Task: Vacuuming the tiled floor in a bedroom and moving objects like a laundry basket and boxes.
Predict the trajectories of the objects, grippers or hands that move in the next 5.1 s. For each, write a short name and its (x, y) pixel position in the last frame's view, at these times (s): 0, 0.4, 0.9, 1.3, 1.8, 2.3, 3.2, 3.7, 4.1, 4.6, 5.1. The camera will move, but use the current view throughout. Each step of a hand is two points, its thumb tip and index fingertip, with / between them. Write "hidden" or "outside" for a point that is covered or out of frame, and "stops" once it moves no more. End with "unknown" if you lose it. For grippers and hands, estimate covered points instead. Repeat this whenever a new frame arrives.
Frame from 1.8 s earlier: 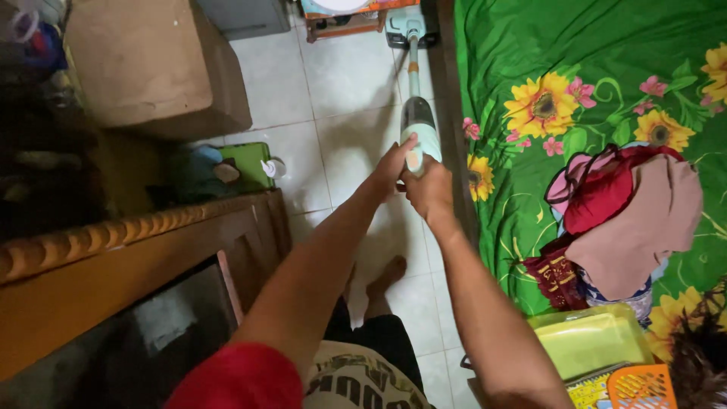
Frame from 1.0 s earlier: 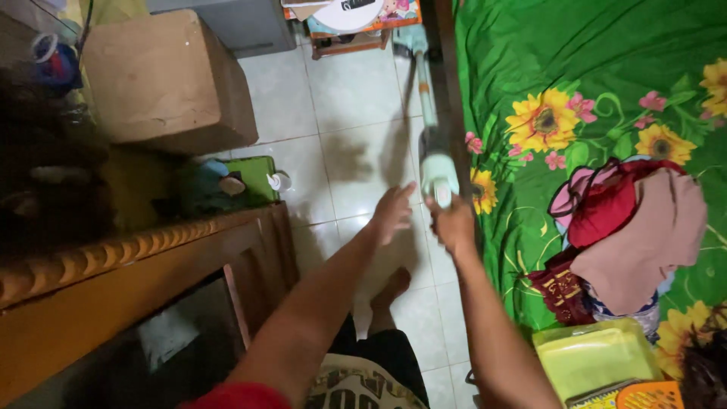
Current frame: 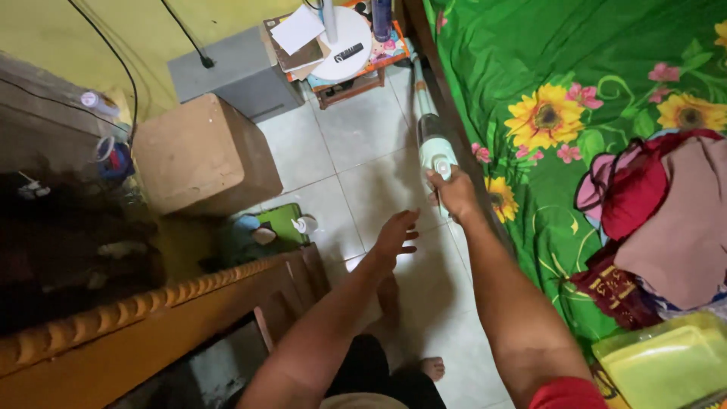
mint green stick vacuum cleaner: (431, 128) (450, 195) (500, 336) (524, 400) (546, 390) outside outside outside outside outside outside
left hand: (416, 212)/(412, 214) (444, 249)/(436, 245) (522, 390)/(514, 376) outside outside/(525, 396) outside outside outside outside outside outside
right hand: (429, 172)/(434, 178) (456, 256)/(465, 257) outside outside outside outside outside outside outside outside outside

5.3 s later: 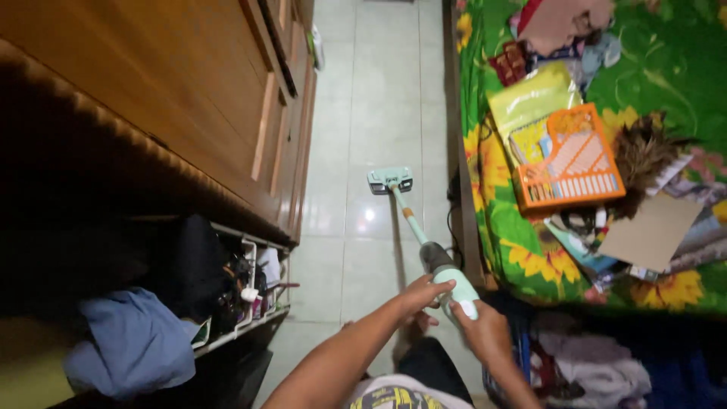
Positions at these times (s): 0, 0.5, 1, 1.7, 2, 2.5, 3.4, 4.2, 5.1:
mint green stick vacuum cleaner: (432, 253) (459, 218) (486, 254) (460, 304) (405, 323) (371, 323) (360, 320) (484, 244) (461, 183)
left hand: (454, 282)/(437, 278) (492, 246)/(484, 246) (523, 251)/(476, 264) (460, 276)/(445, 296) (393, 298)/(388, 308) (353, 293)/(359, 293) (347, 292)/(348, 304) (507, 237)/(461, 243) (473, 198)/(467, 209)
right hand: (453, 302)/(464, 311) (495, 255)/(507, 254) (575, 283)/(578, 274) (546, 297)/(533, 278) (473, 305)/(454, 291) (417, 310)/(413, 291) (408, 318)/(405, 296) (542, 281)/(557, 269) (470, 214)/(468, 228)

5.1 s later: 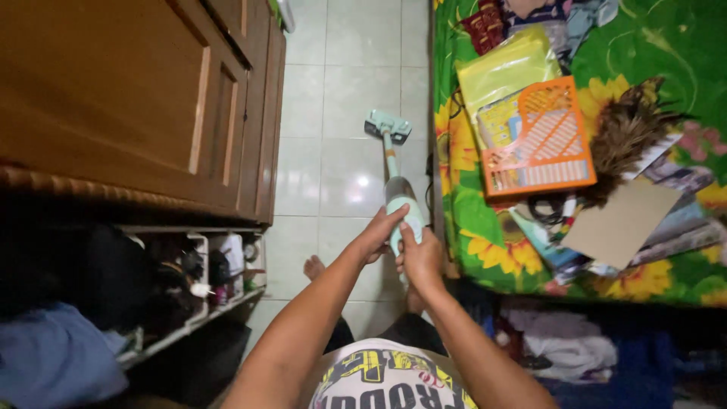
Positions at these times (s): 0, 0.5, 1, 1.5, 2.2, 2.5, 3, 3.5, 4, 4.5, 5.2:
mint green stick vacuum cleaner: (398, 187) (356, 145) (365, 101) (393, 106) (399, 92) (385, 44) (378, 67) (385, 108) (398, 27) (391, 35) outside
left hand: (409, 206)/(407, 214) (361, 161)/(359, 172) (367, 117)/(366, 132) (407, 127)/(408, 146) (416, 125)/(409, 143) (401, 79)/(399, 96) (393, 106)/(394, 129) (404, 145)/(398, 165) (419, 62)/(412, 86) (393, 94)/(410, 85) (407, 53)/(412, 73)
right hand: (404, 224)/(404, 237) (350, 173)/(350, 190) (356, 128)/(354, 145) (396, 139)/(396, 160) (391, 117)/(403, 134) (370, 59)/(376, 76) (364, 84)/(377, 95) (372, 143)/(384, 158) (389, 39)/(401, 53) (380, 48)/(394, 65) outside

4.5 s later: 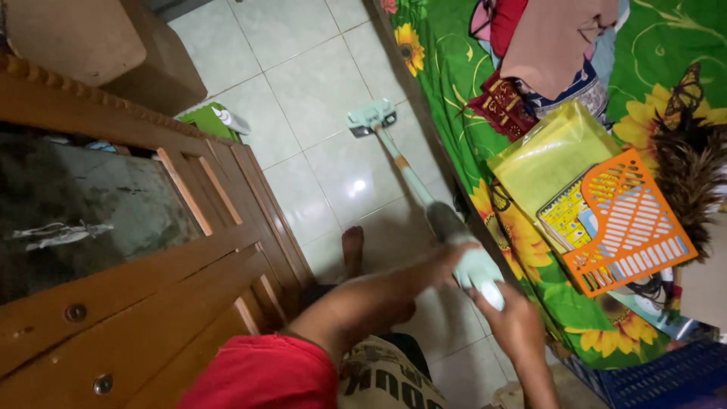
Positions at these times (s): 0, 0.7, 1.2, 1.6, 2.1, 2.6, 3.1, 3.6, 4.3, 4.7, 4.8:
mint green stick vacuum cleaner: (441, 216) (399, 139) (434, 236) (443, 212) (365, 84) (410, 183) (419, 172) (364, 57) outside (332, 19) (337, 34)
left hand: (473, 277)/(476, 245) (458, 215)/(463, 218) (452, 319)/(474, 279) (483, 251)/(456, 248) (396, 107)/(394, 108) (450, 226)/(450, 216) (450, 209)/(452, 213) (383, 112)/(373, 125) (304, 103)/(306, 118) (333, 100)/(332, 114) (339, 102)/(336, 117)
right hand: (473, 293)/(487, 289) (411, 196)/(421, 199) (464, 324)/(477, 317) (470, 297)/(475, 298) (367, 132)/(379, 147) (434, 255)/(447, 254) (437, 233)/(451, 238) (381, 111)/(390, 116) outside (356, 86)/(361, 80) (360, 104)/(367, 99)

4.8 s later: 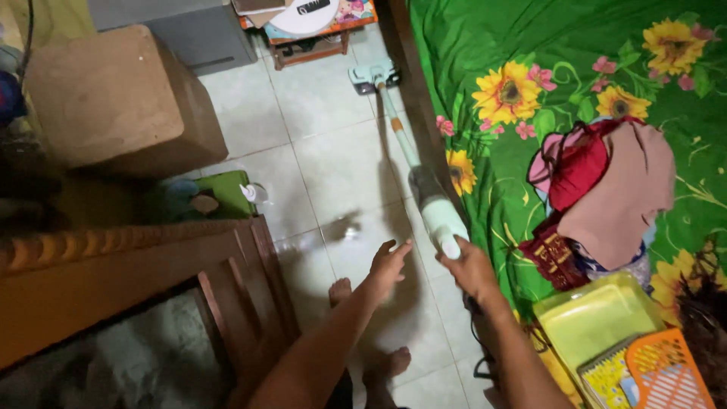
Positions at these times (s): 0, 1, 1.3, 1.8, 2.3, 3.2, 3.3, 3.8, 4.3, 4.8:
mint green stick vacuum cleaner: (423, 180) (429, 137) (418, 112) (454, 124) (456, 87) (463, 86) (457, 82) (471, 110) (480, 160) (457, 165)
left hand: (409, 240)/(394, 240) (400, 217)/(392, 218) (403, 209)/(393, 213) (439, 205)/(427, 209) (443, 222)/(427, 223) (433, 238)/(416, 240) (430, 247)/(415, 249) (444, 243)/(426, 244) (473, 227)/(453, 228) (456, 226)/(438, 228)
right hand: (439, 257)/(443, 248) (457, 192)/(472, 185) (434, 165)/(439, 154) (465, 178)/(472, 171) (459, 131)/(473, 124) (467, 128)/(468, 134) (460, 121)/(462, 128) (481, 158)/(490, 163) (510, 216)/(514, 206) (487, 225)/(491, 219)

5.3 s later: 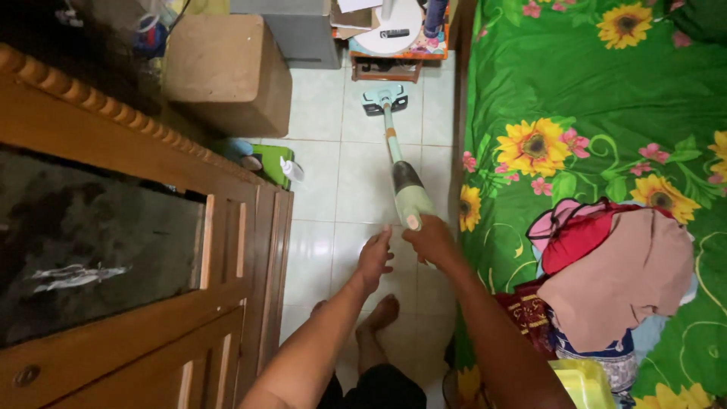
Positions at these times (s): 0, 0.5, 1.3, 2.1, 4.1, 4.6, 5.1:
mint green stick vacuum cleaner: (404, 175) (369, 155) (349, 137) (372, 188) hidden hidden (520, 43)
left hand: (389, 229)/(390, 234) (357, 220)/(361, 226) (344, 227)/(348, 233) (366, 224)/(369, 229) (393, 116)/(391, 133) (372, 120)/(372, 135) (346, 118)/(345, 133)
right hand: (406, 235)/(412, 235) (398, 207)/(404, 197) (405, 174)/(404, 166) (405, 231)/(420, 225) unknown

